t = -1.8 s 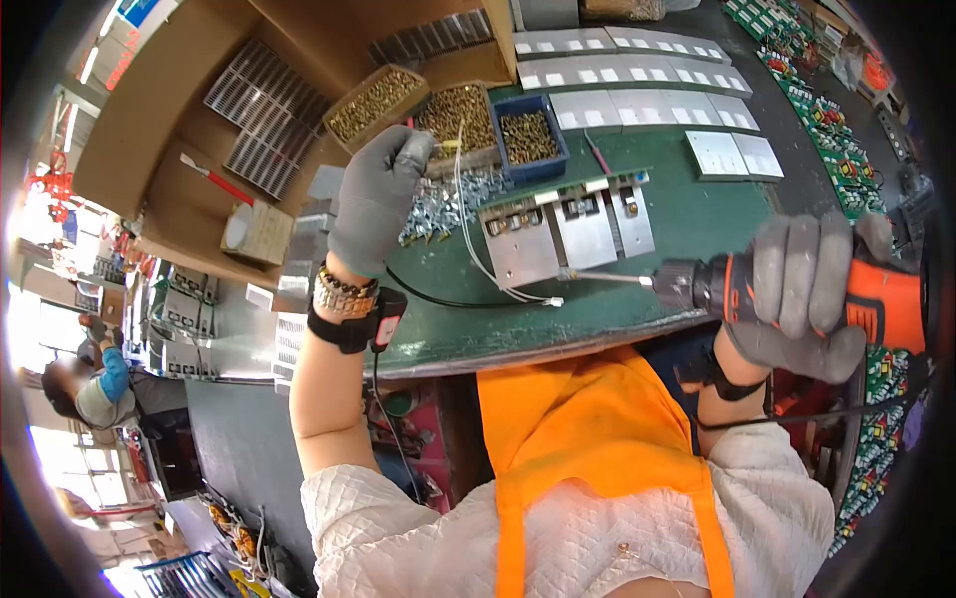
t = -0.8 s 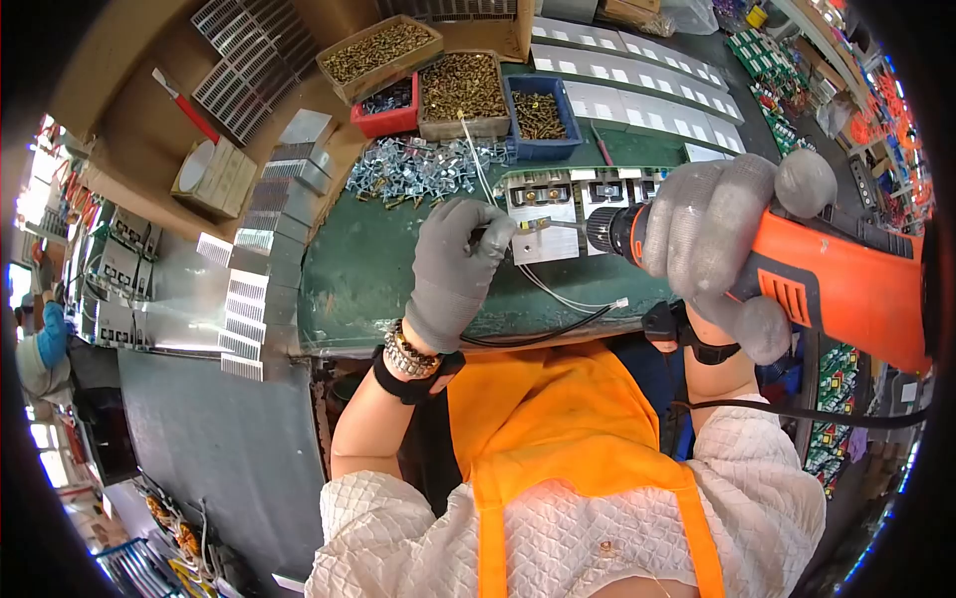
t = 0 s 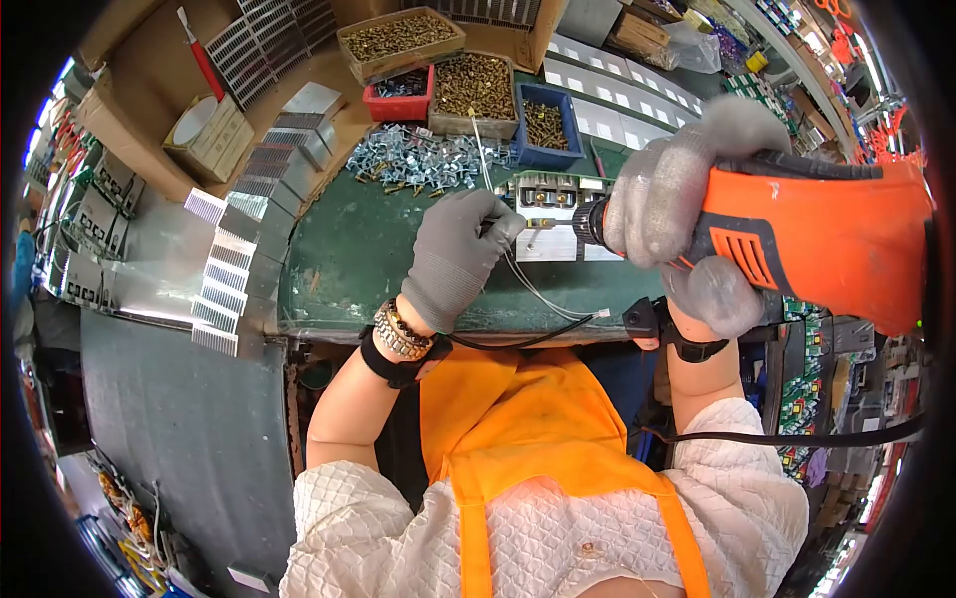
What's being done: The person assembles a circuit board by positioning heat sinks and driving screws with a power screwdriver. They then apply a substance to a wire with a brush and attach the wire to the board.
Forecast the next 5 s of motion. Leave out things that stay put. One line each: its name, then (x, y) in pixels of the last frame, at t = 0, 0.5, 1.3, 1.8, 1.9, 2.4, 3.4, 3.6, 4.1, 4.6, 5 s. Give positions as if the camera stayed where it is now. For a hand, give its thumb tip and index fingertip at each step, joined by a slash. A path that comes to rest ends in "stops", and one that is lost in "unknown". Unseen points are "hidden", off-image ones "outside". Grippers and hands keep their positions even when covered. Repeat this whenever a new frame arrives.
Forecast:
orange and black power screwdriver: (754, 232) (757, 226) (818, 224) (772, 182) (734, 198) (722, 228) (825, 293) (838, 294) (853, 252) (869, 228) (841, 268)
green circuit board with heat sinks: (565, 212) (565, 212) (565, 212) (580, 215) (574, 215) (602, 213) (628, 228) stops
left hand: (516, 221)/(501, 221) (516, 222)/(502, 223) (519, 222)/(507, 221) (506, 160)/(488, 184) (512, 177)/(489, 183) (559, 232)/(543, 211) (390, 45)/(384, 45) (398, 40)/(391, 39) (628, 234)/(608, 223) (655, 280)/(635, 267) (672, 260)/(647, 248)
right hand: (699, 272)/(703, 34) (701, 260)/(704, 75) (818, 275)/(816, 104) (758, 187)/(746, 143) (726, 197)/(713, 170) (721, 226)/(692, 211) (827, 308)/(818, 250) (852, 315)/(849, 247) (887, 290)/(869, 288) (899, 277)/(894, 192) (900, 313)/(907, 246)

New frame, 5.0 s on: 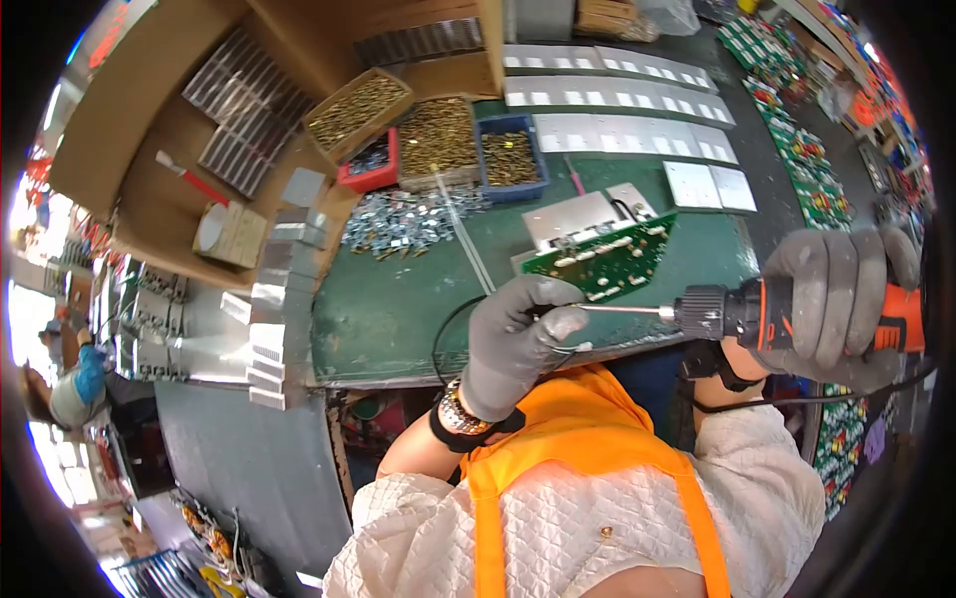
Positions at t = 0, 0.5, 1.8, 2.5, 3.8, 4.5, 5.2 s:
orange and black power screwdriver: (799, 314) (778, 239) (762, 250) (747, 270) (658, 92) (557, 76) (552, 78)
white wire with connector: (484, 281) (484, 281) (484, 281) (484, 281) (522, 314) (521, 320) (523, 322)
left hand: (585, 317)/(571, 300) (420, 183)/(422, 153) (494, 248)/(492, 243) (500, 258)/(492, 251) (523, 239)/(516, 236) (525, 237)/(524, 243) (530, 236)/(530, 241)
right hand: (893, 373)/(909, 278) (858, 253)/(850, 175) (843, 323)/(859, 206) (808, 362)/(840, 257) (687, 30)/(656, 17) outside/(525, 17) (519, 2)/(504, 12)

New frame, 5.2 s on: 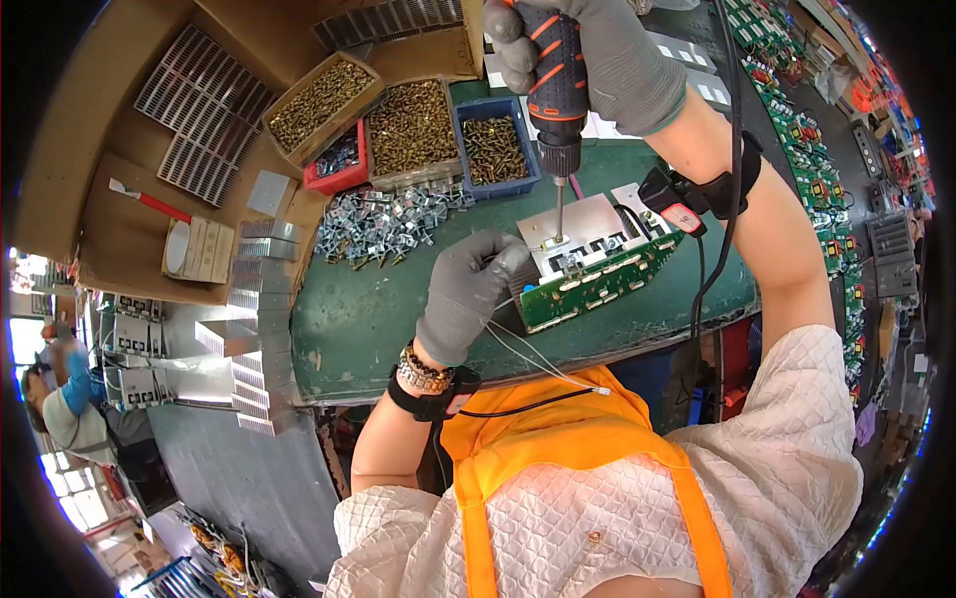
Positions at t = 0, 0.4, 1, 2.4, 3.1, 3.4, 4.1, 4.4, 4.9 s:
orange and black power screwdriver: (557, 72) (571, 73) (577, 63) (576, 72) (590, 73) (587, 76) (563, 76) stops
left hand: (523, 250)/(522, 253) (526, 256)/(526, 252) (543, 281)/(538, 246) (558, 306)/(536, 241) (552, 311)/(543, 238) (556, 310)/(548, 238) (548, 317)/(543, 238) (545, 323)/(539, 239) (548, 321)/(545, 244)

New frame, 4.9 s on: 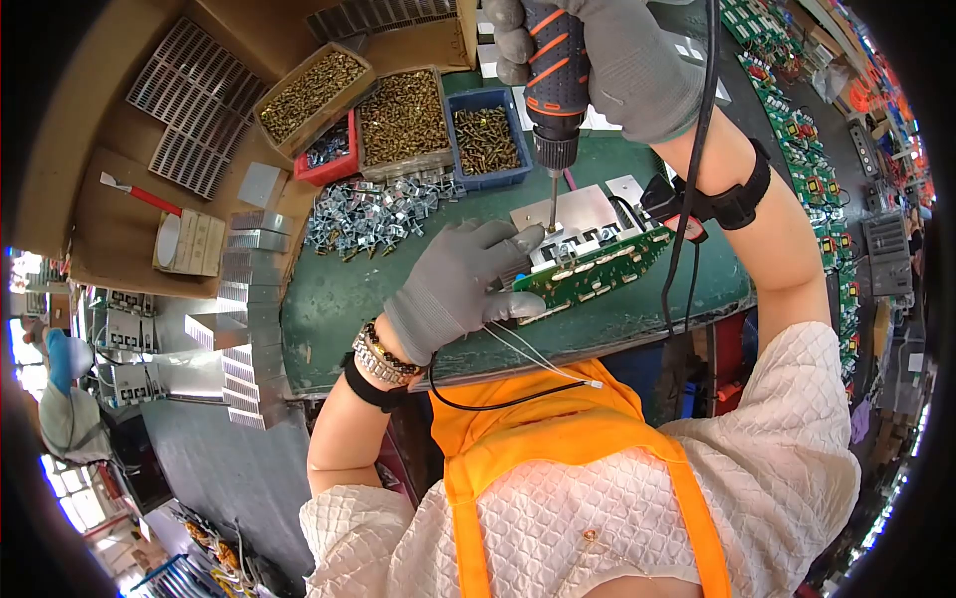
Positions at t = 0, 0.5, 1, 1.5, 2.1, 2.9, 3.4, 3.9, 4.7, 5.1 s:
orange and black power screwdriver: (556, 63) (571, 69) (572, 66) (562, 65) (571, 67) (567, 70) (564, 72) (651, 35) (767, 248) (773, 244)
green circuit board with heat sinks: (592, 260) (600, 268) (603, 265) (600, 267) (602, 268) (603, 267) (603, 267) (606, 271) (614, 271) (577, 338)
white wire with connector: (511, 341) (511, 341) (511, 341) (511, 341) (511, 341) (511, 341) (511, 341) (511, 341) (550, 359) (440, 308)
left hand: (539, 311)/(536, 233) (555, 305)/(552, 238) (565, 299)/(552, 233) (562, 299)/(552, 233) (564, 299)/(553, 233) (564, 298)/(552, 235) (563, 298)/(552, 234) (563, 303)/(549, 234) (570, 325)/(551, 288) (562, 420)/(500, 379)

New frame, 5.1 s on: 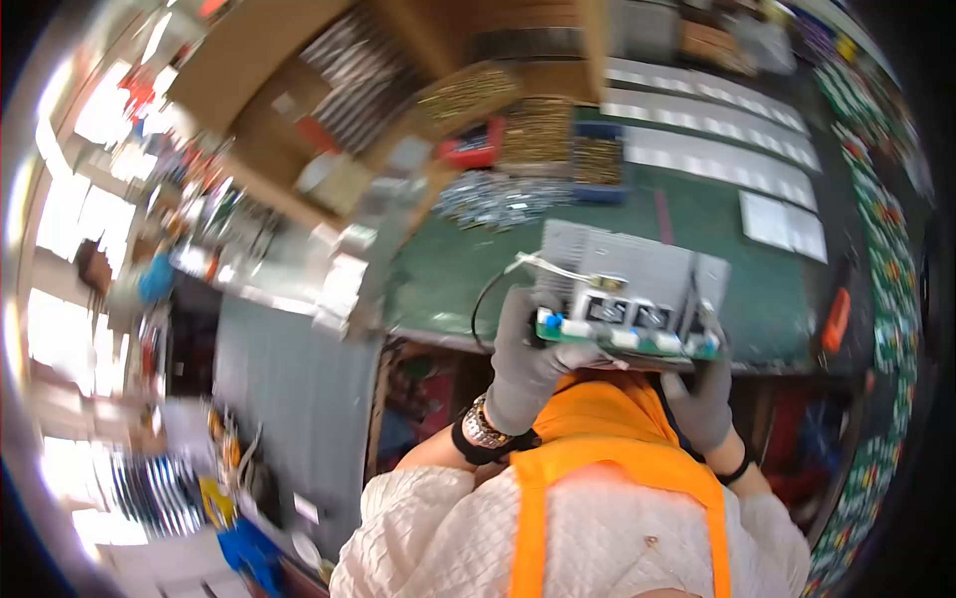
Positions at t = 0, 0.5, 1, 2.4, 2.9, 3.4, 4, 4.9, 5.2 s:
green circuit board with heat sinks: (627, 306) (200, 335) (223, 266) hidden hidden hidden hidden hidden hidden
green circuit board with yellow transformer: hidden hidden hidden (895, 333) (885, 340) (873, 328) (876, 301) (589, 270) (609, 269)
left hand: (595, 351)/(557, 312) (224, 348)/(187, 354) (235, 282)/(215, 268) (614, 323)/(615, 306) (613, 319)/(614, 308) (614, 318)/(617, 308) (612, 322)/(615, 309) (524, 307)/(531, 281) (507, 214)/(516, 195)
right hand: (669, 373)/(697, 322) (551, 341)/(536, 301) (560, 334)/(546, 311) (894, 355)/(894, 351) (897, 341)/(899, 338) (890, 338)/(891, 334) (899, 316)/(894, 316) (631, 261)/(630, 257) (795, 262)/(808, 240)

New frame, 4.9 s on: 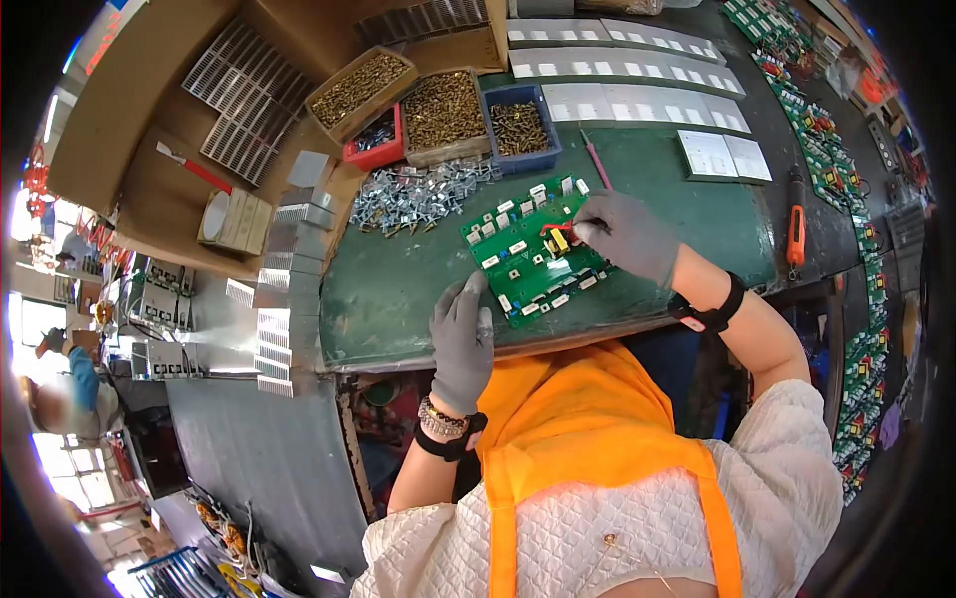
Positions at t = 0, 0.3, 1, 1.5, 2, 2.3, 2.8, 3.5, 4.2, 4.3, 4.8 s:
orange and black power screwdriver: (796, 224) (796, 224) (814, 266) (648, 329) (634, 334) (640, 350) (725, 314) (771, 323) (687, 259) (675, 250) (664, 244)
green circuit board with yellow transformer: (541, 250) (562, 241) stops
aluminum heat sink: (707, 154) (707, 154) (707, 154) (707, 154) (707, 154) (707, 154) (707, 154) (723, 168) (562, 250) (566, 249) (577, 253)
left hand: (479, 310)/(480, 279) (433, 209)/(439, 186) (445, 119)/(437, 117) (528, 170)/(529, 166) (521, 207)/(525, 202) (522, 235)/(525, 228) (695, 170)/(675, 118) (714, 200)/(706, 139) (572, 315)/(545, 214) (577, 314)/(555, 220) (588, 312)/(568, 227)
right hand: (586, 229)/(582, 225) (750, 190)/(758, 166) (833, 268)/(805, 239) (664, 400)/(647, 320) (648, 409)/(637, 321) (658, 414)/(629, 340) (713, 380)/(706, 306) (761, 379)/(748, 310) (684, 319)/(674, 257) (671, 304)/(662, 247) (662, 289)/(652, 239)

